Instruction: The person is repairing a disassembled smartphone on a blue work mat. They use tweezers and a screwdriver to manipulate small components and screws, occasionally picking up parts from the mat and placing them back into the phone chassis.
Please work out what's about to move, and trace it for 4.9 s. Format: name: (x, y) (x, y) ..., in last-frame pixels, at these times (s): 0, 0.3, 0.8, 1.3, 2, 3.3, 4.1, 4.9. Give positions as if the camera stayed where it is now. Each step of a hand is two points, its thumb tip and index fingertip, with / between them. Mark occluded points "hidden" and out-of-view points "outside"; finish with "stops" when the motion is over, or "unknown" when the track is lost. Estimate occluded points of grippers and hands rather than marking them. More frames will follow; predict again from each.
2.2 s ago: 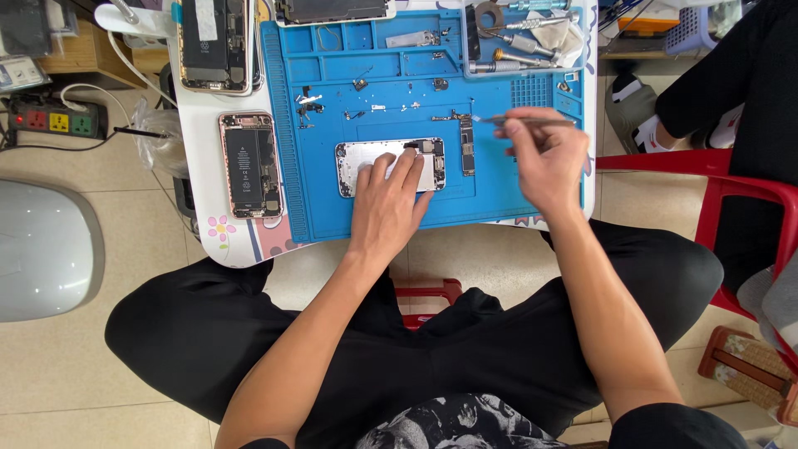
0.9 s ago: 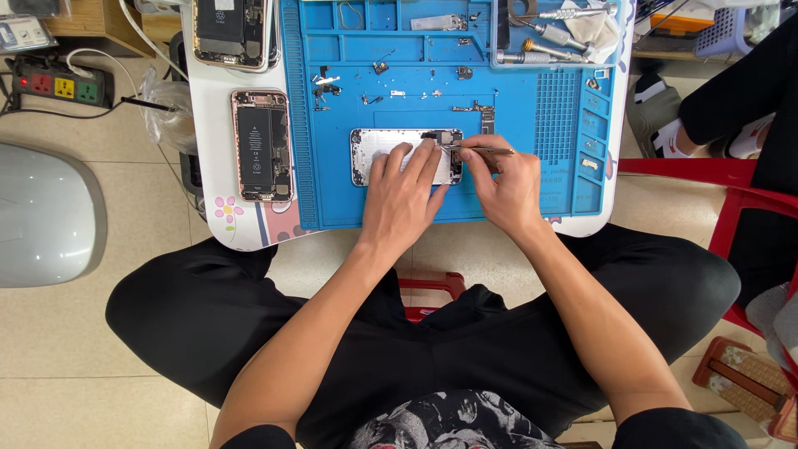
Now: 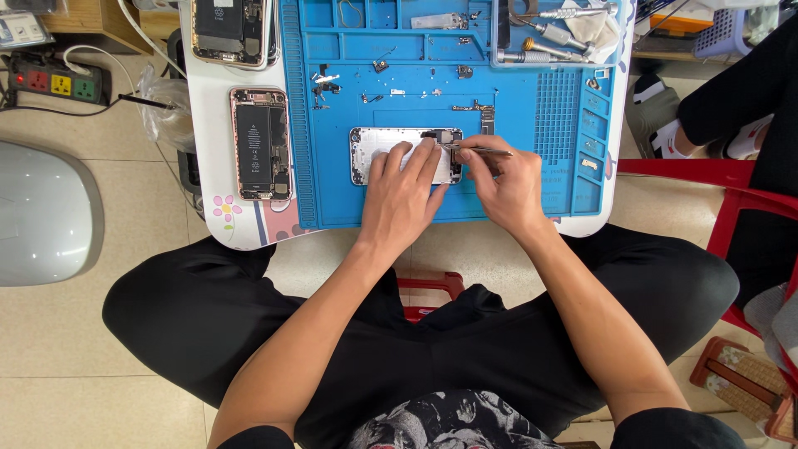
curved metal tweezers: (480, 150) (479, 149) (479, 149) (480, 149) (480, 150) (481, 149) (480, 149) (526, 158)
right hand: (468, 148)/(461, 144) (468, 150)/(461, 146) (470, 151)/(462, 148) (471, 152)/(463, 147) (468, 151)/(460, 147) (472, 150)/(462, 148) (470, 151)/(462, 147) (538, 157)/(524, 157)

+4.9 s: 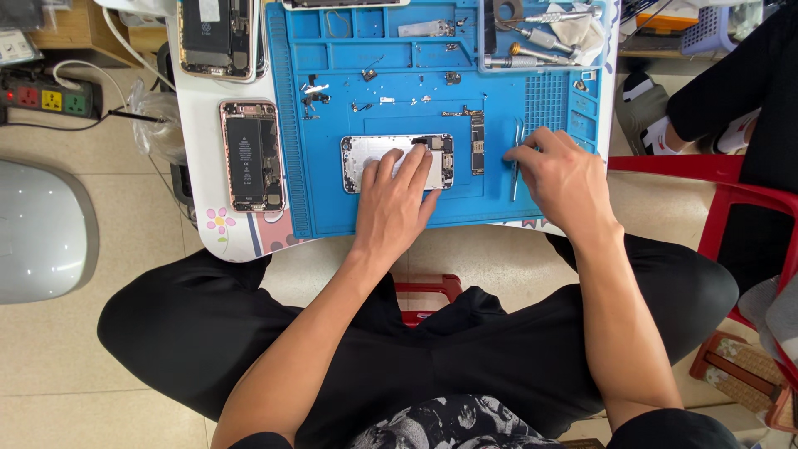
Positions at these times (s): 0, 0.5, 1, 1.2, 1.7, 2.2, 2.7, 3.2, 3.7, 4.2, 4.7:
silver precision screwdriver: (544, 39) (544, 39) (567, 65) (510, 124) (469, 122) (454, 125) (454, 126) (451, 127) (452, 130) hidden hidden
right hand: (528, 160)/(514, 161) (553, 40)/(560, 32) (549, 63)/(552, 52) (497, 127)/(494, 120) (459, 123)/(456, 120) (444, 132)/(442, 126) (443, 133)/(440, 127) (441, 136)/(439, 128) (434, 137)/(437, 121) (438, 128)/(428, 121) (431, 129)/(434, 124)

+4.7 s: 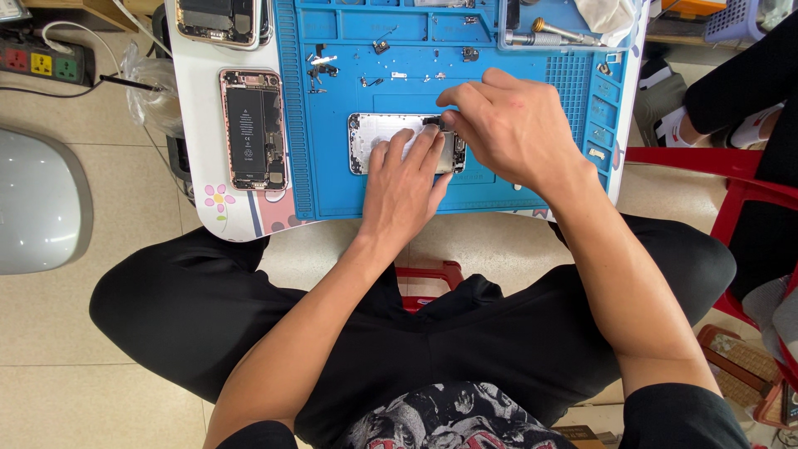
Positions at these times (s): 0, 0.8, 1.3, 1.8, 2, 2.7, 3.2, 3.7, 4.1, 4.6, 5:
silver precision screwdriver: hidden hidden hidden hidden hidden hidden hidden (520, 80) (509, 100) (455, 124) (455, 126)
left hand: (450, 173)/(438, 134) (448, 174)/(438, 133) (448, 174)/(439, 133) (448, 174)/(437, 132) (449, 174)/(437, 133) (449, 173)/(438, 133) (449, 173)/(438, 132) (451, 172)/(440, 133) (450, 173)/(438, 133) (447, 173)/(439, 147) (434, 158)/(422, 126)
right hand: (449, 108)/(452, 102) (444, 109)/(442, 107) (444, 101)/(436, 102) (443, 96)/(443, 107) (455, 104)/(437, 94) (446, 104)/(435, 101) (455, 99)/(436, 93) (541, 68)/(538, 68) (485, 110)/(491, 100) (452, 135)/(445, 108) (449, 129)/(443, 117)

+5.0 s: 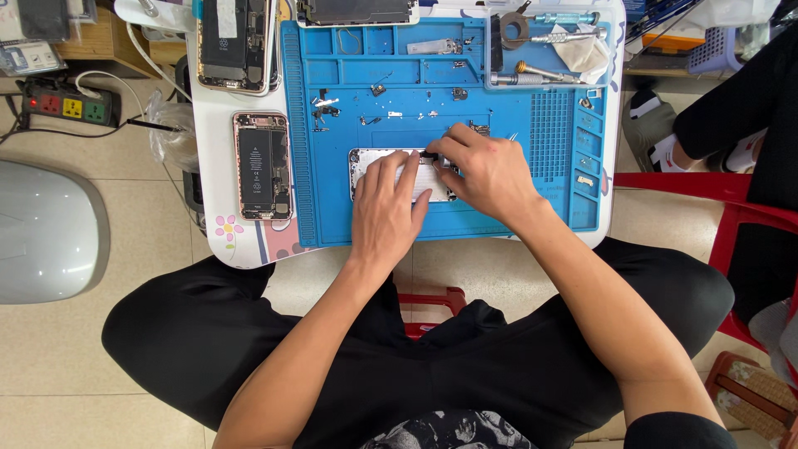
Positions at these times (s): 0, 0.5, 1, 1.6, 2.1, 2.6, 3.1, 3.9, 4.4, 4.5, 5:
curved metal tweezers: (515, 180) (515, 180) (515, 180) (515, 180) (515, 180) (515, 180) (524, 174) (598, 165) (587, 167) (584, 171) (566, 178)
silver precision screwdriver: (446, 159) (447, 161) (447, 162) (661, 34) (565, 50) (551, 57) stops
left hand: (428, 189)/(416, 160) (424, 184)/(416, 163) (421, 176)/(417, 162) (422, 162)/(420, 156) (433, 162)/(439, 155) (428, 163)/(445, 154) (418, 195)/(426, 175) (410, 281)/(358, 266) (474, 341)/(482, 347) (475, 352)/(486, 358) (450, 380)/(454, 362)
right hand: (441, 162)/(434, 152) (446, 168)/(440, 165) (443, 167)/(445, 162) (692, 1)/(658, 22) (568, 54)/(571, 41) (556, 75)/(557, 75) (515, 163)/(530, 174) (582, 172)/(593, 163) (579, 177)/(580, 164) (578, 179)/(580, 165) (560, 179)/(558, 168)

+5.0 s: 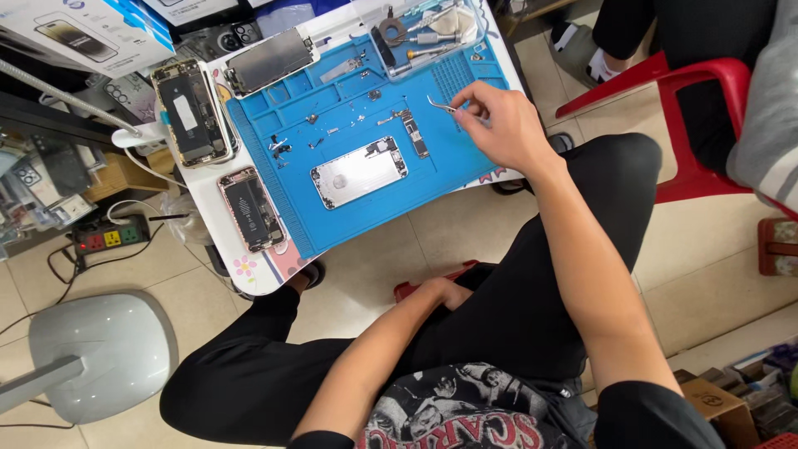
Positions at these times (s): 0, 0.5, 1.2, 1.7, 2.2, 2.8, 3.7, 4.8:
curved metal tweezers: (456, 111) (480, 109) (461, 69) (453, 70) (454, 70) (453, 68) (429, 115) (425, 125)
left hand: (478, 328)/(481, 315) (490, 289)/(488, 285) (394, 182)/(379, 143) (391, 178)/(370, 146) (391, 178)/(366, 147) (392, 179)/(376, 136) (390, 142)/(391, 140) (378, 134)/(378, 133)
right hand: (462, 116)/(456, 108) (463, 117)/(461, 110) (441, 70)/(441, 72) (436, 70)/(436, 70) (436, 70)/(435, 70) (436, 70)/(434, 70) (411, 127)/(411, 129) (397, 132)/(389, 133)

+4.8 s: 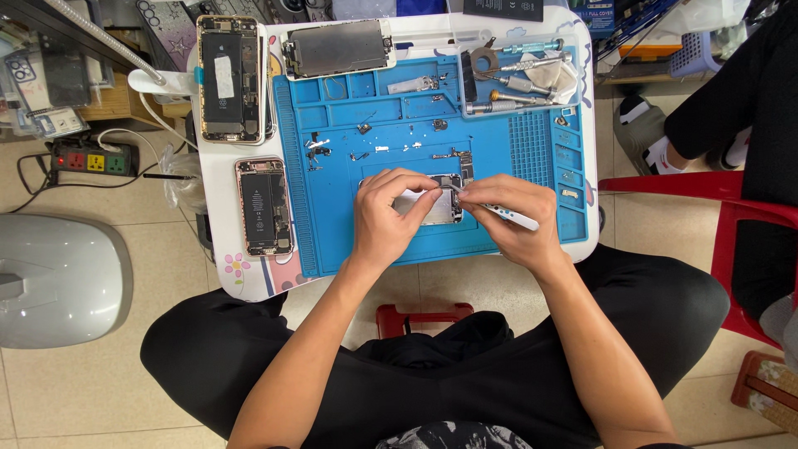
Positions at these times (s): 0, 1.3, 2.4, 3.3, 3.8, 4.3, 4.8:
curved metal tweezers: (499, 210) (465, 173) (465, 175) (460, 178) (489, 166) (507, 183) (488, 202)
left hand: (436, 189)/(437, 189) (423, 201)/(422, 190) (425, 198)/(420, 188) (425, 200)/(420, 188) (425, 200)/(421, 188) (425, 198)/(423, 187) (452, 229)/(422, 185)
right hand: (461, 199)/(454, 200) (451, 173)/(445, 175) (447, 177)/(440, 176) (446, 179)/(439, 179) (459, 166)/(454, 163) (510, 182)/(493, 176) (536, 97)/(535, 90)

